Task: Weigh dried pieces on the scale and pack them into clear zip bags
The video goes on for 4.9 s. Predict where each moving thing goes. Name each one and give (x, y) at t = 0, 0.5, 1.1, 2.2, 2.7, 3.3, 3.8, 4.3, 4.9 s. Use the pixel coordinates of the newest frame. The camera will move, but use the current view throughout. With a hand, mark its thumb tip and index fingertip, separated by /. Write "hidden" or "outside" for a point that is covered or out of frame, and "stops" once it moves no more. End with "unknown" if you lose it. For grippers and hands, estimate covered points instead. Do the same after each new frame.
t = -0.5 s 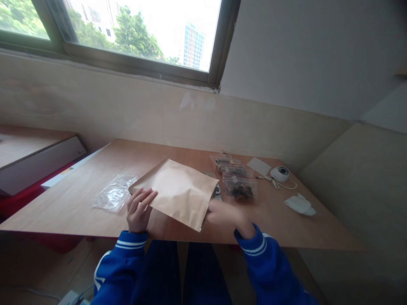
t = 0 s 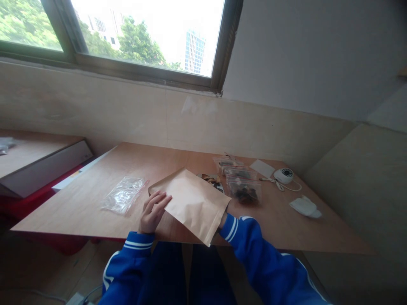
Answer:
brown paper pouch with red label: (189, 203) (181, 190) (173, 186) (176, 180) (174, 177) (171, 178) (166, 176) (165, 176) (168, 175)
left hand: (163, 204)/(170, 197) (156, 199)/(160, 191) (159, 198)/(158, 191) (157, 197)/(155, 192) (154, 196)/(151, 192) stops

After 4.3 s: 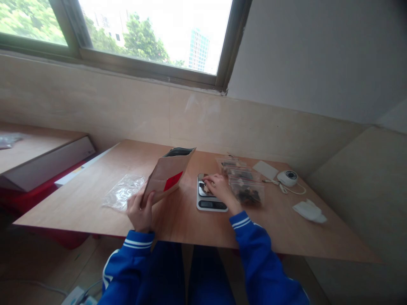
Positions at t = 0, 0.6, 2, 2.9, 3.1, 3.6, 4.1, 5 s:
brown paper pouch with red label: (167, 175) (170, 174) (165, 165) stops
clear zip bag with red seal: (123, 192) (123, 192) (130, 193) (197, 206) (197, 207) (186, 187) stops
bunch of dried brown pieces: (206, 186) (206, 186) (206, 186) (206, 186) (206, 186) (210, 182) (212, 183) (204, 176)
left hand: (151, 193)/(148, 190) (154, 192)/(150, 190) (132, 201)/(132, 200) (190, 223)/(194, 216) (181, 207)/(182, 206) (180, 194)/(179, 186) stops
right hand: (206, 181)/(202, 181) (220, 174)/(215, 173) (242, 248)/(235, 244) (208, 221)/(196, 220) (214, 210)/(206, 211) (212, 192)/(213, 182) (217, 191)/(214, 183) (201, 180)/(202, 171)

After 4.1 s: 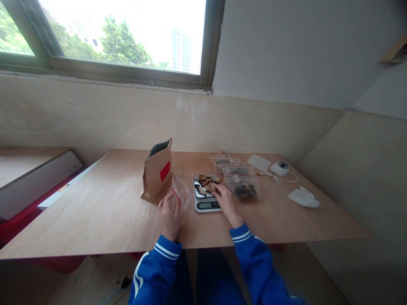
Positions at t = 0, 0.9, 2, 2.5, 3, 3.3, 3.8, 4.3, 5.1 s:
bunch of dried brown pieces: (208, 184) (198, 179) (208, 182) (208, 182) (208, 182) (208, 182) (207, 181) (198, 178) (202, 181)
right hand: (214, 191)/(210, 184) (196, 183)/(196, 174) (196, 192)/(189, 189) (189, 214)/(187, 213) (192, 183)/(187, 173) (199, 191)/(194, 183) (201, 188)/(196, 188) (196, 178)/(194, 174) (204, 177)/(198, 175)

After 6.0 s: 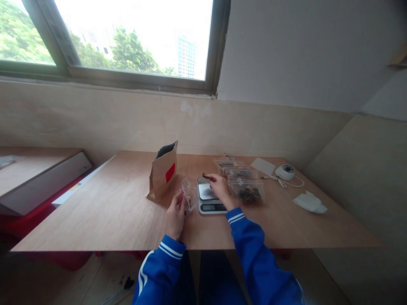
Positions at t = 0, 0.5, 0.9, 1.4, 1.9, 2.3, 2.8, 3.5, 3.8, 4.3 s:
clear zip bag with red seal: (187, 196) (190, 195) (188, 197) (188, 196) (187, 197) (185, 197) (193, 214) (216, 218) (221, 220) (214, 216)
bunch of dried brown pieces: (206, 177) (191, 198) (191, 202) (190, 200) (190, 203) (187, 203) (198, 216) (233, 235) (246, 245) (247, 252)
left hand: (185, 198)/(183, 192) (185, 198)/(183, 191) (185, 198)/(183, 191) (185, 198)/(183, 192) (182, 198)/(180, 192) (178, 198)/(178, 193) (186, 199)/(191, 200) (201, 218)/(203, 208) (200, 215)/(201, 221) (197, 213)/(198, 217)
right hand: (207, 179)/(203, 176) (203, 185)/(196, 181) (206, 182)/(204, 179) (232, 191)/(223, 184) (225, 181)/(225, 179) (203, 188)/(198, 182) (208, 194)/(203, 192) (242, 201)/(236, 196) (253, 203)/(245, 194) (235, 208)/(223, 207)

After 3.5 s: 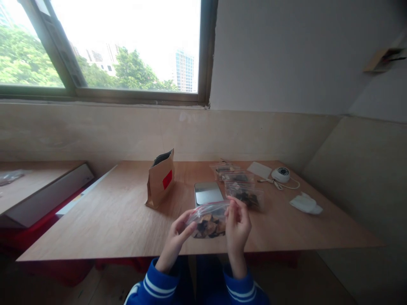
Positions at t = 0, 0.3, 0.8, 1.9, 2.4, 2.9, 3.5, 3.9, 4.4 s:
clear zip bag with red seal: (209, 221) (213, 222) (208, 219) (204, 229) (208, 234) (208, 232) (212, 237) stops
bunch of dried brown pieces: (209, 227) (213, 228) (208, 223) (203, 237) (211, 242) (210, 239) (214, 244) (213, 247) (212, 246)
left hand: (194, 221)/(198, 212) (193, 218)/(195, 224) (190, 216)/(192, 220) (181, 218)/(181, 216) (185, 223)/(185, 222) (186, 218)/(185, 218) (187, 222)/(186, 222) (186, 224)/(185, 225) (192, 224)/(190, 224)
right hand: (232, 204)/(228, 200) (242, 205)/(236, 197) (227, 210)/(217, 211) (231, 216)/(222, 217) (235, 212)/(227, 212) (230, 214)/(224, 211) (239, 220)/(232, 218) (240, 223)/(236, 223) (234, 220)/(230, 218)

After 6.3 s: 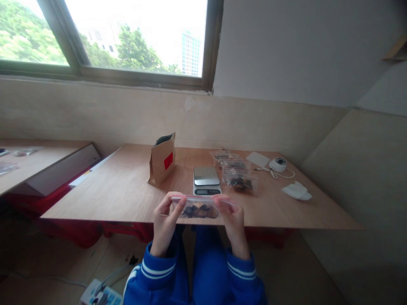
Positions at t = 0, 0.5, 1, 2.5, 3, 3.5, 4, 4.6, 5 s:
clear zip bag with red seal: (200, 208) (200, 211) (199, 210) (241, 178) (232, 175) stops
bunch of dried brown pieces: (200, 210) (201, 214) (199, 214) (243, 184) (236, 182) stops
small clear bag of pale pieces: hidden hidden hidden (223, 152) (223, 152) (223, 152) (224, 153) (252, 138) (227, 154)
left hand: (184, 199)/(184, 199) (186, 199)/(189, 199) (190, 201)/(190, 200) (172, 178)/(176, 183) (174, 179)/(175, 185) (169, 182)/(170, 189) (170, 183)/(171, 189) stops
right hand: (215, 201)/(212, 201) (215, 202)/(212, 203) (207, 202)/(205, 204) (247, 174)/(253, 173) (238, 159)/(242, 157) unknown

